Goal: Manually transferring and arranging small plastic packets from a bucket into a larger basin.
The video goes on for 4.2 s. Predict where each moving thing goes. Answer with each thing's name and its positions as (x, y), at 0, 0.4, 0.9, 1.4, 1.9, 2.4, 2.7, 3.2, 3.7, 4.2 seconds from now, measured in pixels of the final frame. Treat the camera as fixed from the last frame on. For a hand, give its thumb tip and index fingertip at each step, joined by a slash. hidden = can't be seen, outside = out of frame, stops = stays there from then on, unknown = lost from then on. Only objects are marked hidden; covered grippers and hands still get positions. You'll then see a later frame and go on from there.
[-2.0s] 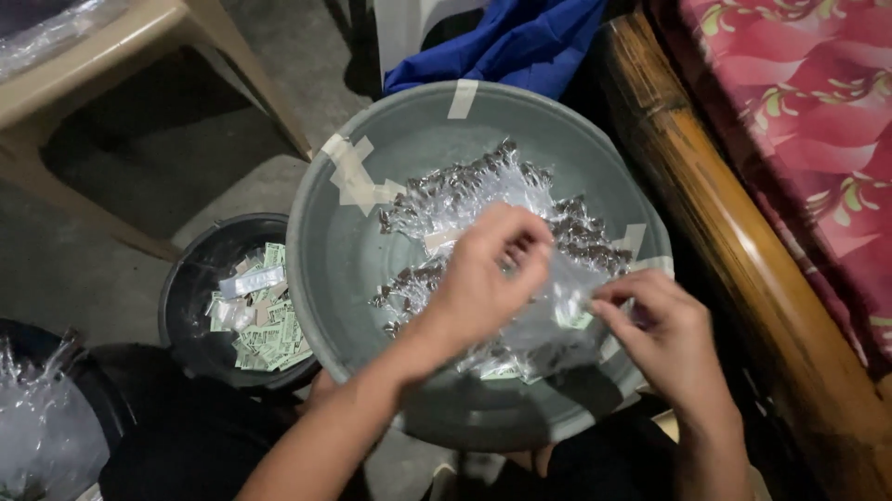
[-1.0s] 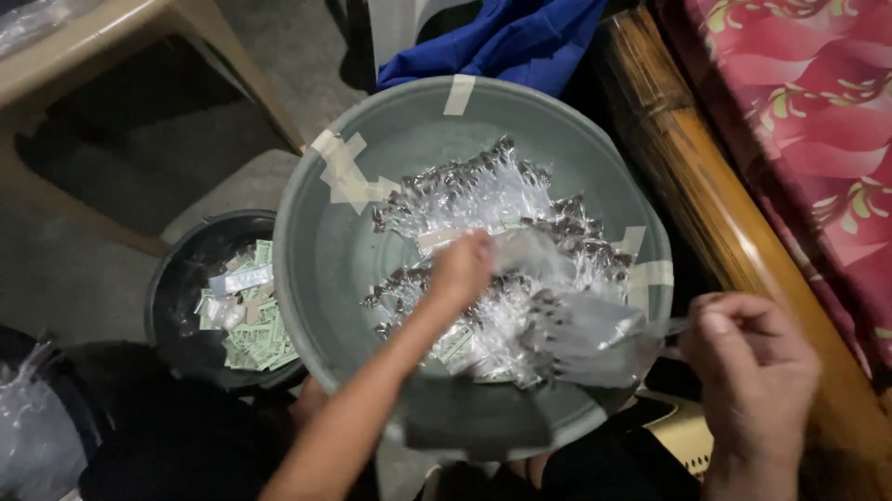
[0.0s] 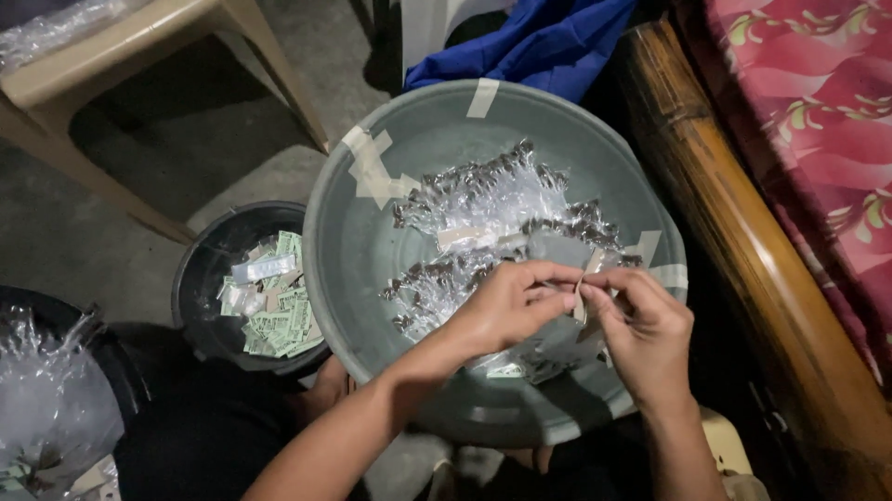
bunch of clear plastic packets with green and cardboard labels: (555, 334) (559, 346) (558, 351) (554, 351) (559, 352) (584, 366) (571, 352) (556, 334) (524, 356) (533, 351)
left hand: (562, 300)/(580, 274) (572, 295)/(579, 289) (563, 307)/(572, 281) (566, 309)/(577, 278) (560, 294)/(564, 290) (620, 301)/(632, 299) (490, 329)/(495, 315) (474, 280)/(476, 278) (519, 310)/(533, 292) (531, 297)/(540, 288)
right hand: (585, 287)/(586, 284) (580, 298)/(583, 283) (584, 294)/(587, 292) (582, 296)/(586, 295) (580, 313)/(583, 296) (636, 316)/(636, 301) (666, 311)/(662, 307) (583, 312)/(585, 303) (536, 304)/(534, 304) (571, 328)/(573, 309)

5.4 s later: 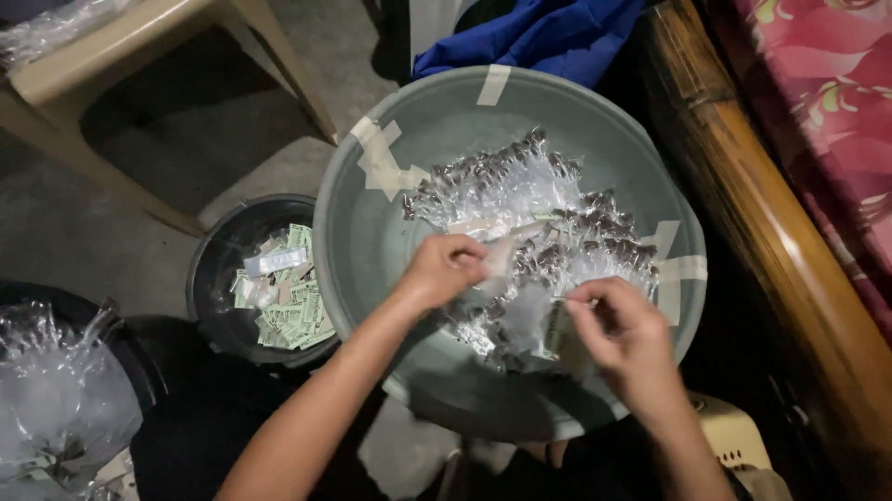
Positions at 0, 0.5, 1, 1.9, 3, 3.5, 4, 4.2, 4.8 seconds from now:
bunch of clear plastic packets with green and cardboard labels: (537, 327) (530, 350) (569, 358) (634, 377) (512, 366) (517, 364) (548, 376) (537, 345) (529, 330)
left hand: (480, 276)/(487, 261) (530, 302)/(544, 285) (576, 306)/(594, 293) (562, 324)/(541, 322) (517, 299)/(519, 279) (531, 301)/(532, 292) (560, 307)/(564, 304) (468, 322)/(462, 315) (433, 266)/(436, 267)
right hand: (571, 311)/(570, 303) (541, 297)/(540, 288) (620, 318)/(620, 299) outside/(879, 413) (527, 299)/(529, 305) (534, 307)/(534, 288) (580, 316)/(575, 305) (609, 316)/(603, 312) (576, 313)/(574, 301)

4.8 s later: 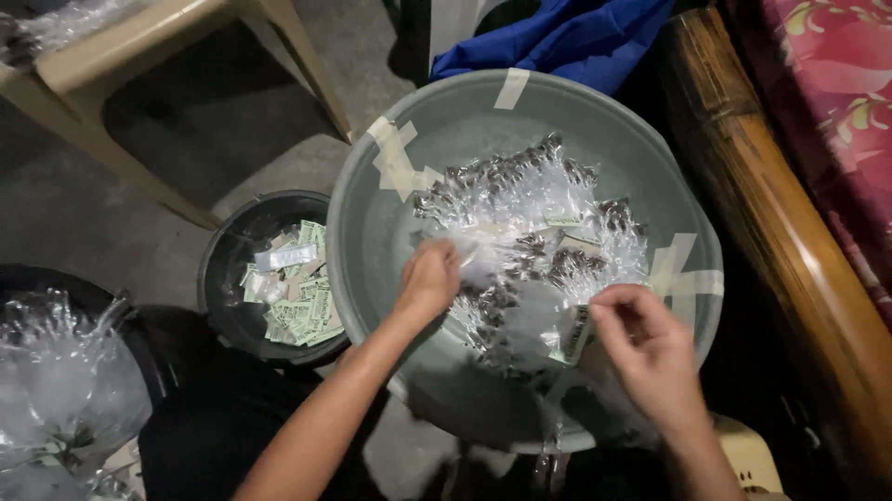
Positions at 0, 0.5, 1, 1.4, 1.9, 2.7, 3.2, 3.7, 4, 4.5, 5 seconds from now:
bunch of clear plastic packets with green and cardboard labels: (544, 331) (520, 363) (522, 356) (539, 350) (532, 322) (528, 320) (533, 340) (536, 340) (531, 340) (531, 355) (528, 356)
left hand: (447, 266)/(450, 267) (525, 305)/(535, 291) (512, 288)/(516, 283) (560, 281)/(565, 266) (433, 235)/(437, 246) (467, 236)/(457, 235) (535, 279)/(529, 268) (530, 276)/(532, 269) (519, 269)/(519, 261) (531, 282)/(554, 269) (521, 271)/(521, 264)
right hand: (592, 316)/(590, 305) (540, 303)/(541, 305) (551, 326)/(563, 317) (602, 321)/(598, 314) (623, 331)/(616, 320) (590, 291)/(585, 281) (573, 270)/(573, 267) (583, 265)/(584, 265) (557, 283)/(561, 282) (558, 279)/(558, 280) (554, 311)/(555, 294)

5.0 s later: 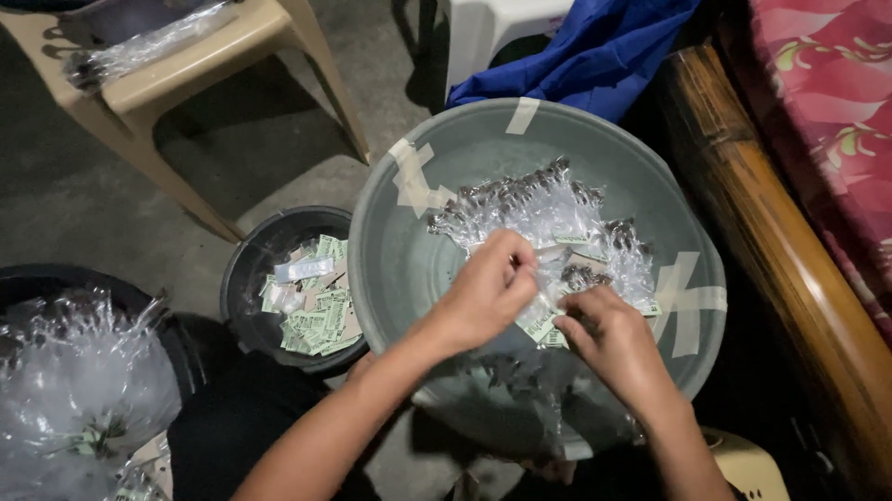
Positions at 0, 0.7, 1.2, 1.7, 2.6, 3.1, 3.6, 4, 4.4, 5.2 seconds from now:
bunch of clear plastic packets with green and cardboard labels: (537, 362) (562, 339) (559, 319) (547, 345) (560, 356) (575, 361) (573, 314) (570, 325) (550, 347) (534, 367)
left hand: (532, 280)/(532, 273) (516, 299)/(518, 290) (484, 253)/(487, 255) (549, 291)/(557, 283) (567, 288)/(570, 283) (609, 313)/(600, 322) (533, 255)/(543, 250) (541, 252)/(547, 242) (564, 287)/(574, 272) (566, 260)/(566, 253)
right hand: (562, 320)/(563, 304) (665, 325)/(656, 322) (632, 338)/(625, 323) (584, 302)/(587, 296) (586, 322)/(592, 306) (630, 336)/(625, 331) (643, 338)/(630, 330) (619, 296)/(621, 292) (581, 286)/(582, 286) (561, 313)/(571, 292)

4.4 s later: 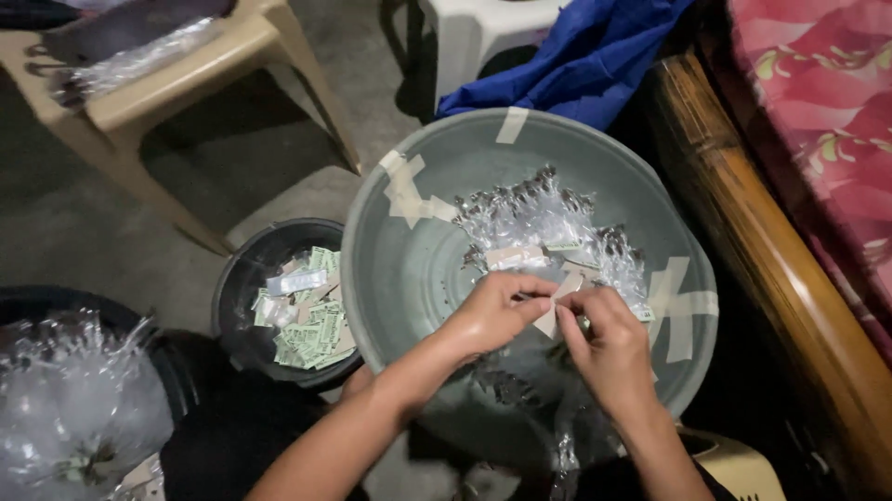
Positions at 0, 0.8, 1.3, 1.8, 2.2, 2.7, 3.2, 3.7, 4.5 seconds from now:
bunch of clear plastic packets with green and cardboard labels: (532, 369) (513, 395) (519, 378) (570, 377) (565, 368) (561, 369) (527, 351) (522, 366) (485, 345)
left hand: (546, 306)/(556, 290) (539, 288)/(539, 280) (544, 293)/(550, 286) (515, 395)/(513, 337) (536, 334)/(535, 297) (577, 295)/(581, 287) (547, 384)/(551, 294) (555, 348)/(565, 341) (535, 295)/(547, 288)
right hand: (561, 307)/(562, 306) (541, 336)/(550, 314) (532, 333)/(537, 316) (629, 276)/(617, 290) (576, 289)/(570, 306) (563, 314)/(581, 281) (602, 286)/(584, 292) (564, 316)/(568, 314) (576, 292)/(558, 284)

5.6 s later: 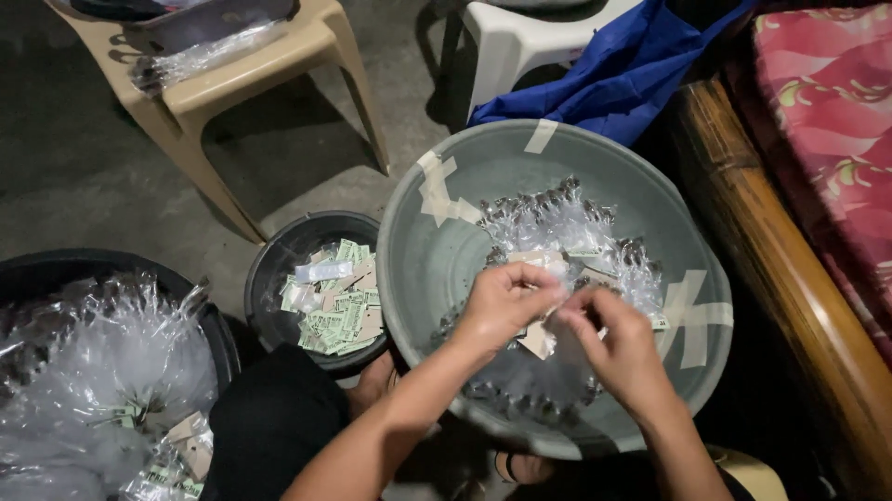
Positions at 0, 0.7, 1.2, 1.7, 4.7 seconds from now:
bunch of clear plastic packets with green and cardboard labels: (519, 359) (500, 350) (480, 343) (502, 360) outside
left hand: (552, 292)/(553, 288) (554, 308)/(566, 308) (544, 312)/(548, 303) (544, 324)/(539, 327) (307, 267)/(297, 274)
right hand: (565, 318)/(568, 311) (568, 295)/(565, 296) (551, 312)/(549, 302) (558, 322)/(546, 313) (629, 317)/(632, 308)

